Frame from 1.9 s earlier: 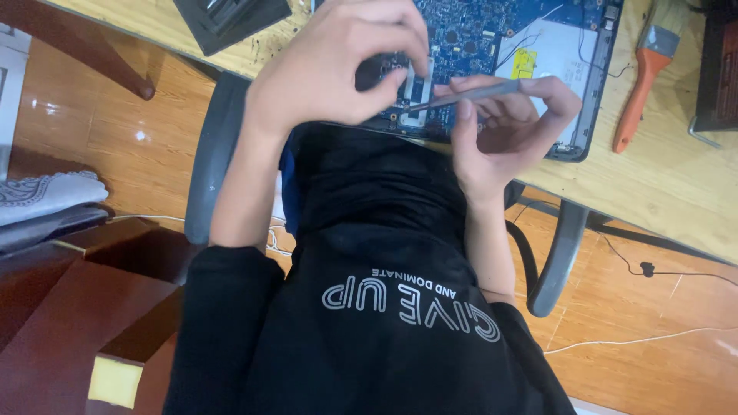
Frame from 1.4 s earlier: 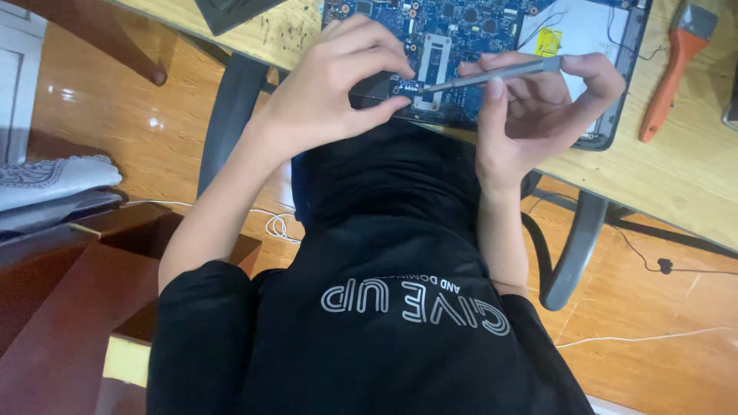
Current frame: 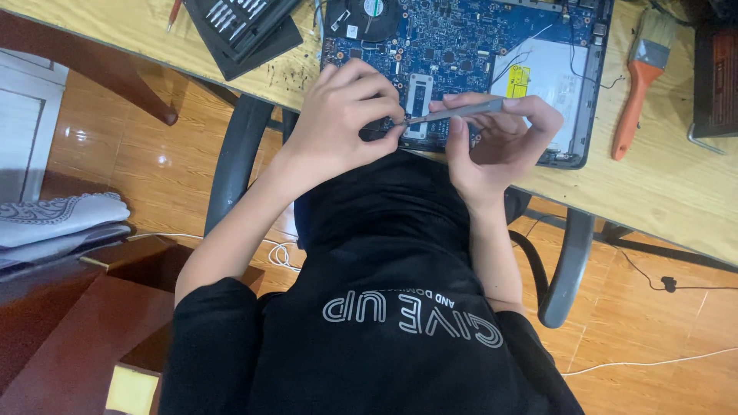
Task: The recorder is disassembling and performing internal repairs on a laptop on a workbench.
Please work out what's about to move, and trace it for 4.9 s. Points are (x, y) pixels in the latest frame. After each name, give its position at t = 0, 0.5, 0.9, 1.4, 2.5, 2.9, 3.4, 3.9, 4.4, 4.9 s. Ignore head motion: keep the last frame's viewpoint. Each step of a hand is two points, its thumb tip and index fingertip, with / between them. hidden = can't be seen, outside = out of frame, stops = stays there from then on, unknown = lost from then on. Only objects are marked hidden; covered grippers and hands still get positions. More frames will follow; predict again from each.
silver precision screwdriver: (461, 111) (455, 115) (455, 118) (451, 123) (445, 127) (443, 129) (440, 129) stops
left hand: (397, 132)/(392, 123) (399, 133)/(392, 123) (398, 139)/(393, 126) (391, 144)/(394, 134) (387, 151)/(394, 130) (391, 151)/(397, 129) (388, 150)/(396, 130) stops
right hand: (455, 113)/(507, 104) (448, 118)/(497, 110) (447, 119)/(496, 110) (443, 125)/(493, 116) (434, 135)/(481, 121) (434, 136)/(479, 125) (432, 136)/(474, 126) stops

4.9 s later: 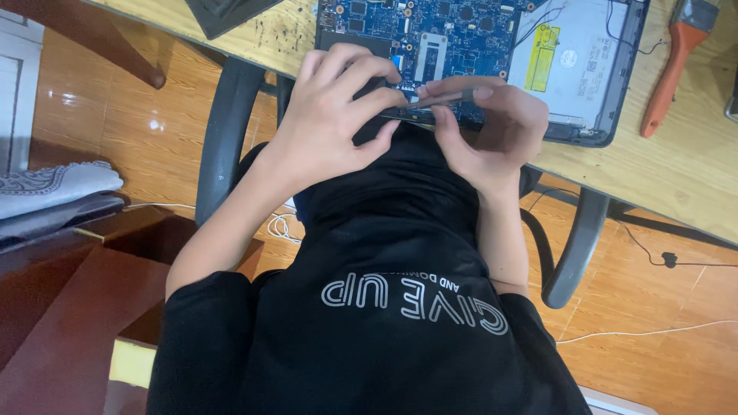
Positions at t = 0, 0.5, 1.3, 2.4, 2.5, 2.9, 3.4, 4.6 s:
silver precision screwdriver: (444, 98) (441, 98) (437, 99) (438, 90) (441, 90) (445, 87) (449, 85) outside
black screwdriver bit case: (223, 3) (223, 3) (223, 3) (223, 3) (223, 3) (223, 3) (223, 3) outside
left hand: (385, 128)/(391, 106) (391, 128)/(394, 104) (388, 127)/(390, 107) (387, 124)/(390, 105) (386, 125)/(391, 104) (387, 125)/(390, 103) (397, 131)/(393, 101) outside
right hand: (437, 107)/(485, 91) (429, 109)/(477, 92) (426, 111)/(474, 91) (423, 101)/(476, 74) (426, 100)/(480, 74) (429, 95)/(486, 72) (427, 98)/(483, 75) outside

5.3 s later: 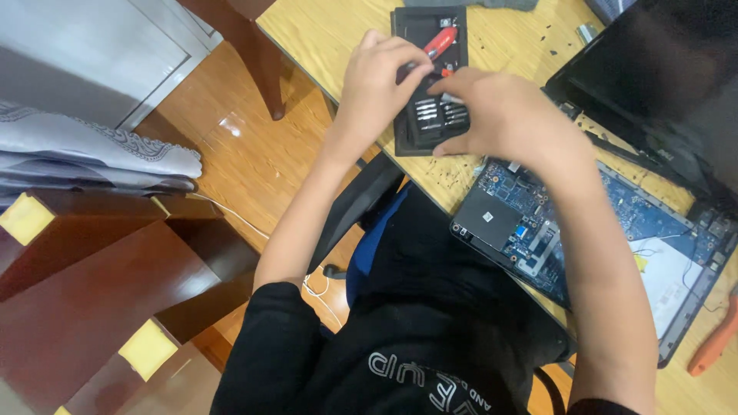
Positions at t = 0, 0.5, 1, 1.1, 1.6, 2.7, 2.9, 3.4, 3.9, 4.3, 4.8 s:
silver precision screwdriver: (453, 99) (465, 70) (478, 40) (470, 62) (475, 53) (489, 48) (531, 97) (562, 124) (524, 75) (499, 74) (545, 89)
black screwdriver bit case: (441, 115) hidden hidden hidden hidden hidden (509, 36) stops
red-handled screwdriver: (437, 46) (442, 45) (427, 34) (426, 34) (431, 38) hidden hidden hidden (433, 41) stops
tiny screw: hidden hidden hidden hidden hidden hidden hidden hidden (488, 72) (473, 69) (458, 62)
left hand: (426, 67)/(423, 62) (425, 58)/(423, 54) (425, 61)/(423, 55) (425, 64)/(423, 55) (417, 84)/(427, 64) (451, 74)/(443, 69) (470, 96)/(459, 90) (457, 93)/(459, 86) (474, 86)/(481, 80) (465, 78)/(470, 71) (441, 79)/(450, 78)
right hand: (440, 152)/(439, 87) (460, 39)/(486, 14) (467, 63)/(461, 54) (466, 72)/(459, 58) (480, 61)/(465, 47) (476, 64)/(484, 54) (510, 101)/(515, 93) (533, 118)/(536, 119) (495, 73)/(496, 71) (474, 69)/(470, 74) (564, 63)/(537, 68)

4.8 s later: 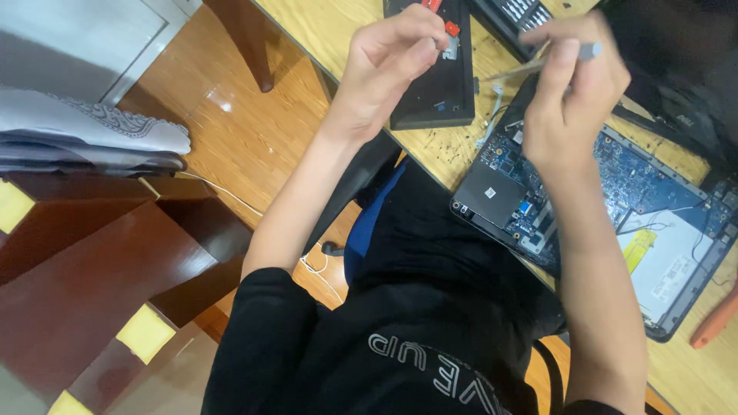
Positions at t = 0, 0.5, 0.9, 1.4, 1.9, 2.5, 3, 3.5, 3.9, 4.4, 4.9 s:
silver precision screwdriver: (544, 63) (461, 91) (451, 90) (456, 91) (507, 123) (629, 264) (681, 275) (716, 319) (700, 308) (703, 309) (696, 294)
tiny screw: (449, 34) (433, 27) (422, 25) (425, 31) hidden hidden hidden hidden hidden hidden hidden
left hand: (430, 54)/(440, 53) (412, 39)/(432, 29) (412, 39)/(431, 30) (417, 41)/(435, 36) (422, 32)/(453, 57) (509, 207)/(525, 197) (515, 201)/(524, 195) (549, 199)/(561, 190) (546, 199)/(556, 190) (547, 200)/(556, 190) (552, 201)/(560, 190)
right hand: (566, 33)/(535, 39) (456, 117)/(457, 97) (443, 116)/(448, 98) (447, 119)/(453, 95) (499, 148)/(510, 120) (661, 295)/(638, 256) (732, 323)/(702, 265) outside/(722, 325) outside/(710, 318) outside/(706, 319) outside/(708, 303)

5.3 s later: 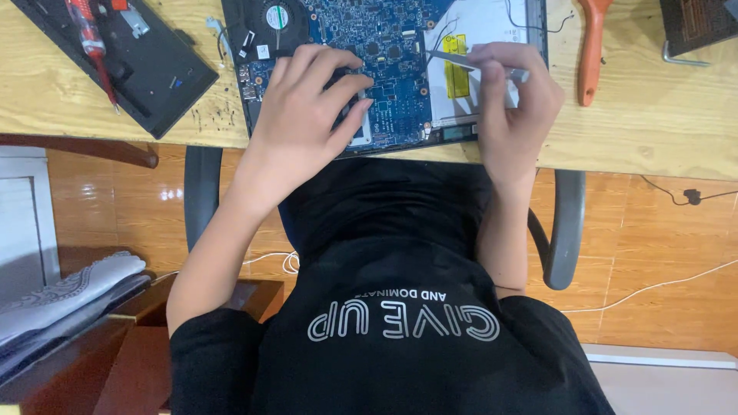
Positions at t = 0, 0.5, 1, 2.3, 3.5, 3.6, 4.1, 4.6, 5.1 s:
silver precision screwdriver: (475, 65) (498, 62) (500, 67) (474, 97) (494, 95) (490, 88) (509, 81) (507, 81) (507, 70)
tiny screw: hidden hidden hidden (403, 63) (413, 77) (413, 76) stops
left hand: (365, 105)/(363, 88) (407, 60)/(418, 44) (413, 50)/(420, 40) (392, 62)/(416, 60) (401, 74)/(412, 73) (408, 80)/(417, 81) (403, 70)/(421, 72) (409, 76)/(428, 77) (404, 72)/(423, 71)
right hand: (496, 55)/(482, 57) (514, 55)/(498, 55) (521, 59)/(502, 61) (514, 128)/(494, 96) (513, 103)/(547, 63) (506, 100)/(577, 81) (546, 92)/(584, 83) (540, 90)/(580, 84) (500, 71)/(586, 62)

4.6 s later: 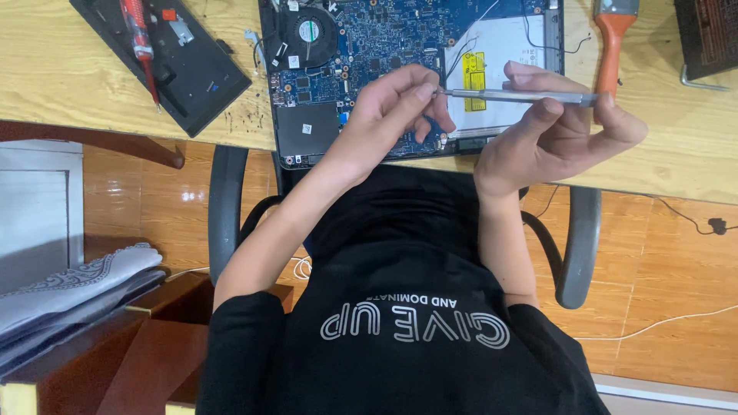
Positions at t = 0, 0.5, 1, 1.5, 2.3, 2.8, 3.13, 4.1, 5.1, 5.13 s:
silver precision screwdriver: (521, 96) (522, 85) (525, 87) (523, 89) (523, 93) (524, 97) (458, 116) (413, 131) (392, 140) (391, 141)
tiny screw: (437, 91) (435, 88) (437, 88) (439, 93) (439, 100) (440, 109) (386, 139) (366, 150) hidden hidden
left hand: (426, 89)/(444, 91) (421, 85)/(440, 84) (423, 89)/(442, 91) (427, 94)/(440, 94) (429, 102)/(441, 100) (393, 97)/(406, 83) (349, 150)/(345, 132) (363, 161)/(354, 152) (361, 175)/(351, 146) (361, 175)/(351, 146)
right hand: (554, 105)/(595, 101) (515, 86)/(601, 79) (520, 87)/(608, 83) (516, 88)/(602, 82) (499, 93)/(604, 90) (505, 96)/(608, 96) (443, 117)/(519, 103) (402, 136)/(445, 117) (386, 150)/(413, 130) (386, 150)/(412, 129)

